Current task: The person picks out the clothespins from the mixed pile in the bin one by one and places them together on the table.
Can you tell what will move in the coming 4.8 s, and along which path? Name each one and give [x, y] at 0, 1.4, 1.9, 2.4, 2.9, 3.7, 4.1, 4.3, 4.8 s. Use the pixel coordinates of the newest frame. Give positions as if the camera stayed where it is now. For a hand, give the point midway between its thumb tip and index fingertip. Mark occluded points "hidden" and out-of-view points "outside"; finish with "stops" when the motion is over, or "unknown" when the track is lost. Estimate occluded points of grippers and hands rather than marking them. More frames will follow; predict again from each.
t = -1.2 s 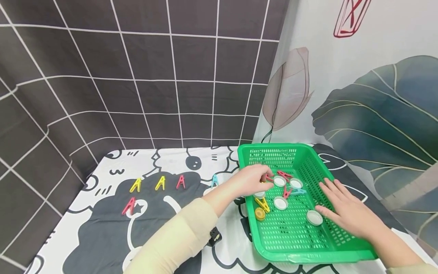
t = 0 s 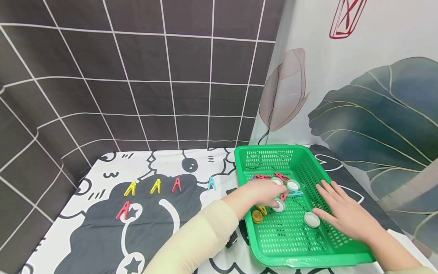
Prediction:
yellow clothespin: [261, 209] [272, 214] [275, 215] [281, 215] [290, 201] [282, 178] [267, 170] [247, 167] [217, 173]
left hand: [287, 202] [281, 209] [273, 215] [278, 214] [286, 202] [278, 182] [263, 176] [245, 174] [215, 180]

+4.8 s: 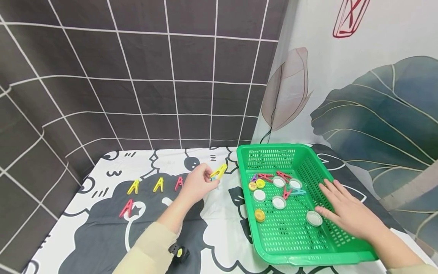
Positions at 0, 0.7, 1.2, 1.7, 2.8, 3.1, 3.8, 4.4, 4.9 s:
yellow clothespin: [220, 172] [164, 188] [154, 200] stops
left hand: [218, 179] [162, 197] [153, 210] [154, 214] [180, 187] [207, 178] [268, 175] [297, 156] [302, 159]

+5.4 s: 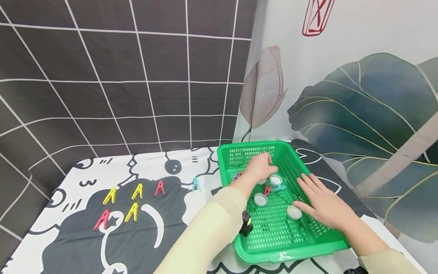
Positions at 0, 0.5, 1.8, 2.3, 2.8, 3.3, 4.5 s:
red clothespin: [268, 190] [268, 190] hidden hidden [274, 155] [271, 127] [208, 145]
left hand: [278, 167] [274, 180] [280, 191] [287, 178] [280, 152] [271, 126] [209, 146]

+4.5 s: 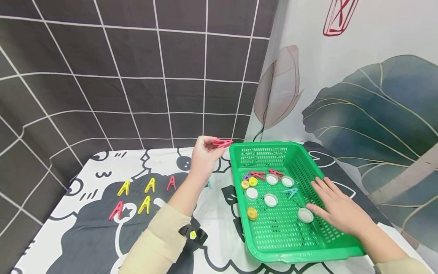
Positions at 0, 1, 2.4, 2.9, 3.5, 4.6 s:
red clothespin: [222, 143] [178, 173] [168, 201] stops
left hand: [223, 145] [180, 177] [172, 206] [173, 207] [173, 202] [227, 161]

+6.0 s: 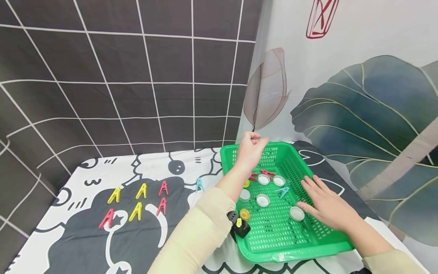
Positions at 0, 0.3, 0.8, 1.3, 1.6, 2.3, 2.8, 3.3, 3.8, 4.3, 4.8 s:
light blue clothespin: [283, 192] [283, 192] [283, 192] [283, 192] [283, 192] [288, 190] [291, 189] [287, 154] [277, 145] [213, 163] [199, 171]
left hand: [268, 137] [271, 144] [279, 175] [282, 189] [288, 192] [291, 195] [294, 189] [293, 156] [282, 147] [217, 166] [204, 174]

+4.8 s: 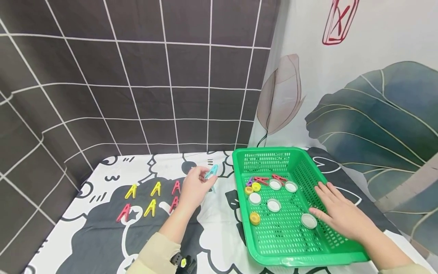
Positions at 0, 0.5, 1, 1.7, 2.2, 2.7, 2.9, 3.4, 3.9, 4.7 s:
light blue clothespin: [211, 172] [208, 188] [207, 197] [210, 202] [210, 201] [211, 205] [211, 205] hidden hidden hidden
left hand: [216, 175] [212, 193] [211, 202] [214, 208] [213, 207] [213, 194] [220, 182] [246, 170] [268, 144] [276, 149]

